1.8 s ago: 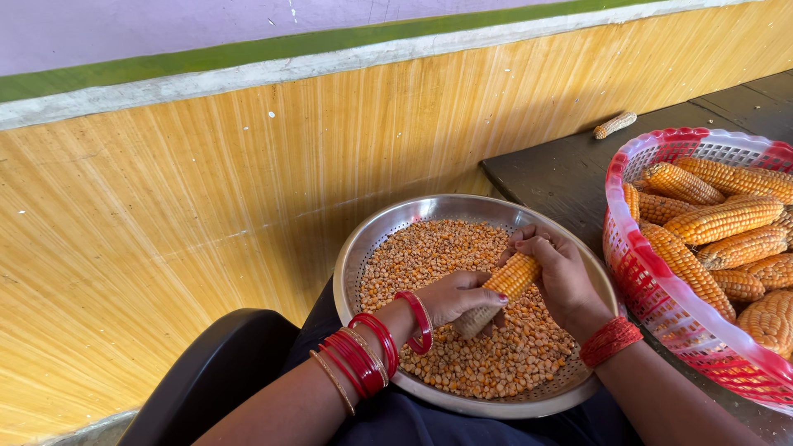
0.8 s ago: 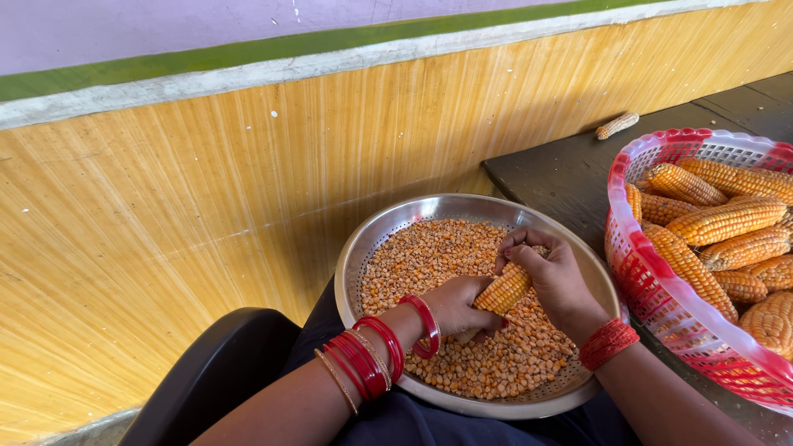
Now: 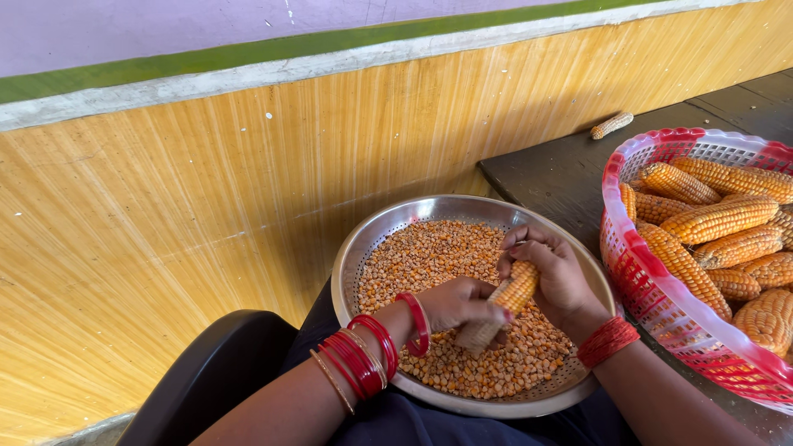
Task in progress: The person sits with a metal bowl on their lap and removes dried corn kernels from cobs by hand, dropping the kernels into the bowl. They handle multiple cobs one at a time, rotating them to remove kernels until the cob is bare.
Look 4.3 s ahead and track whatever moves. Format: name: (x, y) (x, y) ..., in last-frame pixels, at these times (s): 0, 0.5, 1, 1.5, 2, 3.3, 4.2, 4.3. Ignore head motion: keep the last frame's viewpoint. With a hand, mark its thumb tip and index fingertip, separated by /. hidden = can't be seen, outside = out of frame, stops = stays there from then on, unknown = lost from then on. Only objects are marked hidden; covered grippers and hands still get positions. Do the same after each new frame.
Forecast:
partly shelled corn cob: (502, 305) (500, 307) (500, 313) (500, 316) (500, 317) (494, 318) stops
left hand: (509, 316)/(511, 318) (513, 345)/(500, 321) (509, 332)/(503, 338) (511, 331)/(505, 346) (508, 351)/(503, 340) (510, 313)/(502, 341) (514, 328)/(495, 341) (516, 322)/(495, 334)
right hand: (518, 251)/(508, 247) (507, 253)/(501, 255) (503, 260)/(496, 259) (504, 259)/(494, 259) (499, 261)/(491, 259) (495, 262)/(485, 262) stops

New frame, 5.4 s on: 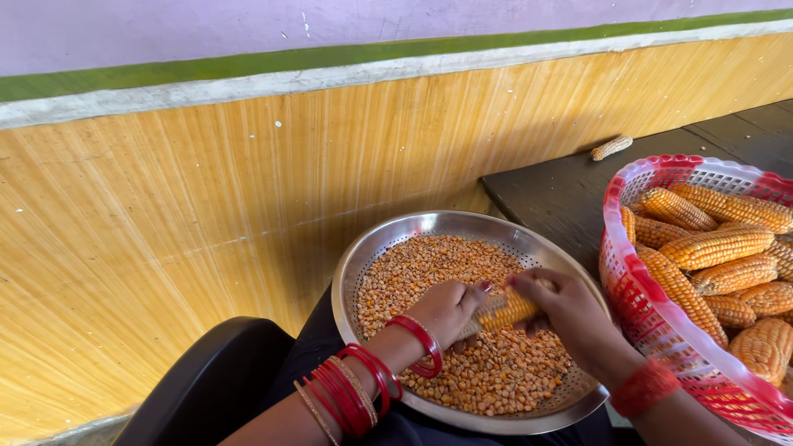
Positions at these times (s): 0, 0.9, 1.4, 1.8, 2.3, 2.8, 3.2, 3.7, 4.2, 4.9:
partly shelled corn cob: (493, 313) (505, 323) (494, 337) (499, 340) (494, 341) (490, 339) (491, 343) (493, 348) (489, 336) (495, 340)
left hand: (487, 286)/(481, 320) (503, 315)/(484, 326) (490, 307)/(492, 304) (490, 307)/(480, 311) (494, 302)/(477, 318) (482, 298)/(463, 323) (476, 297)/(459, 329) (480, 300)/(458, 330) (475, 292)/(458, 322) (476, 290)/(457, 319)
right hand: (520, 281)/(512, 290) (522, 318)/(513, 312) (493, 330)/(500, 333) (503, 309)/(503, 336) (497, 321)/(506, 347) (488, 342)/(499, 347) (492, 324)/(489, 323) (502, 317)/(501, 330) (495, 318)/(509, 339) (497, 320)/(498, 349)

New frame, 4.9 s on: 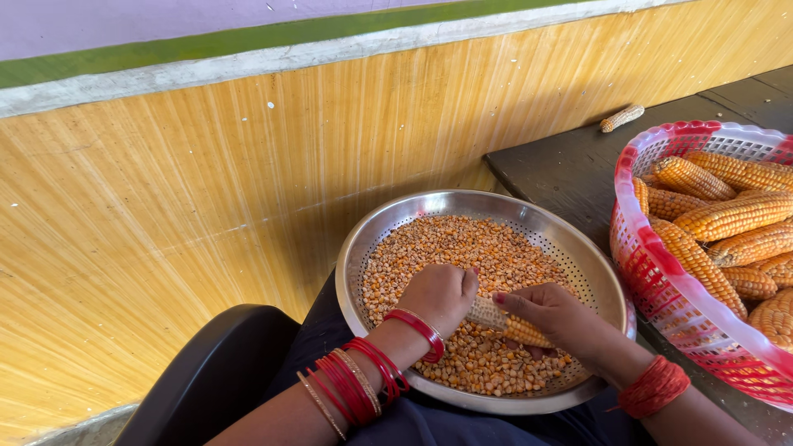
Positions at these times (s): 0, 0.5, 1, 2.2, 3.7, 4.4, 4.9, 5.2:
partly shelled corn cob: (498, 318) (500, 318) (499, 318) (502, 285) (501, 245) (503, 241) (497, 250) (502, 245)
left hand: (478, 268)/(458, 298) (474, 266)/(460, 294) (473, 268)/(454, 301) (502, 273)/(484, 265) (487, 218)/(488, 232) (493, 218)/(492, 219) (476, 217)/(476, 228) (481, 218)/(483, 228)
right hand: (500, 298)/(501, 327) (508, 314)/(482, 309) (521, 305)/(499, 306) (510, 272)/(500, 283) (520, 242)/(517, 263) (497, 262)/(503, 263) (515, 262)/(499, 252) (507, 256)/(503, 263)

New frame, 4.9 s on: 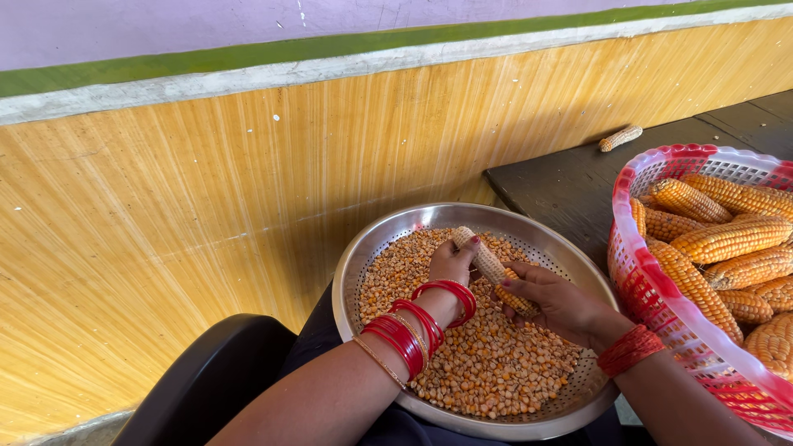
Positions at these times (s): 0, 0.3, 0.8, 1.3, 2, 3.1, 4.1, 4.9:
left hand: (472, 236)/(473, 247) (478, 237)/(479, 247) (470, 236)/(474, 249) (467, 241)/(469, 254) (465, 240)/(460, 261) (471, 241)/(453, 259) (474, 242)/(471, 256) (472, 238)/(459, 253)
right hand: (510, 280)/(494, 270) (502, 274)/(498, 281) (499, 279)/(491, 280) (513, 285)/(501, 266) (508, 281)/(492, 267) (504, 272)/(504, 287) (501, 268)/(500, 274) (519, 271)/(506, 281)

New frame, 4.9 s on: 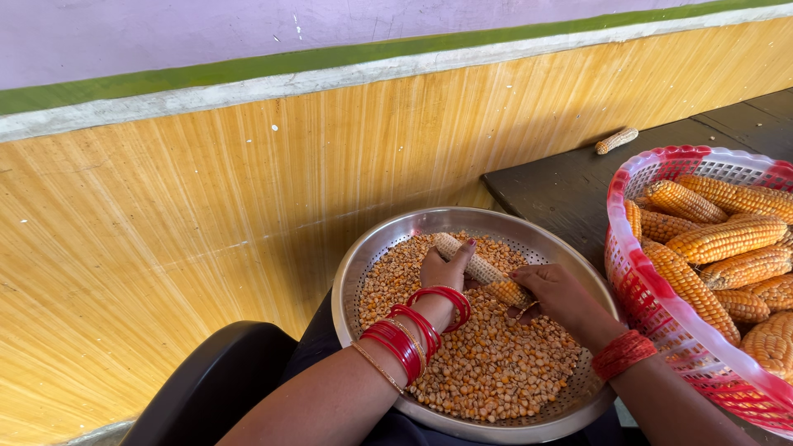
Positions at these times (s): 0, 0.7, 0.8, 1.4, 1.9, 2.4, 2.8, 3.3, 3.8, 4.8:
left hand: (472, 240)/(459, 255) (496, 253)/(496, 260) (500, 257)/(498, 263) (505, 264)/(496, 267) (509, 268)/(491, 270) (506, 266)/(490, 268) (510, 276)/(490, 267) (509, 274)/(489, 268) (507, 267)/(485, 265) (504, 269)/(486, 272)
right hand: (518, 273)/(506, 282) (514, 282)/(502, 281) (513, 287)/(501, 285) (510, 290)/(500, 289) (515, 291)/(503, 294) (512, 291)/(503, 291) (510, 295)/(509, 300) (509, 295)/(506, 300) (511, 290)/(500, 294) (506, 303)/(500, 297)

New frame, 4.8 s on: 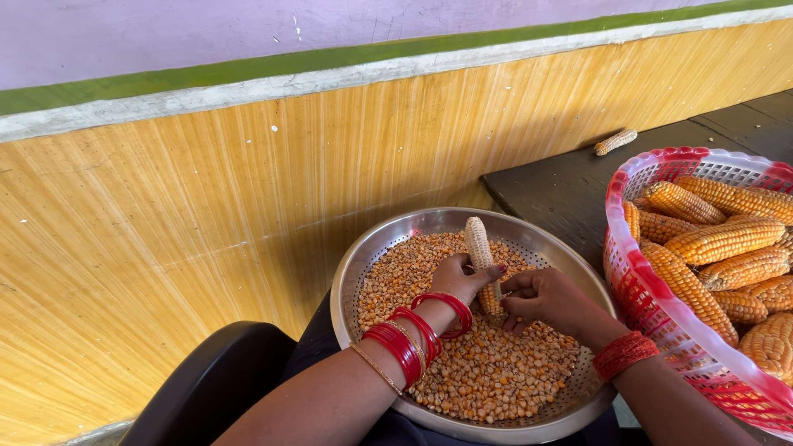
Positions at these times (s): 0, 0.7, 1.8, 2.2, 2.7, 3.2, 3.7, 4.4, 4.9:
right hand: (505, 303)/(500, 297) (505, 303)/(503, 305) (515, 289)/(514, 305) (517, 288)/(514, 306) (515, 296)/(509, 302) (512, 294)/(505, 294) stops

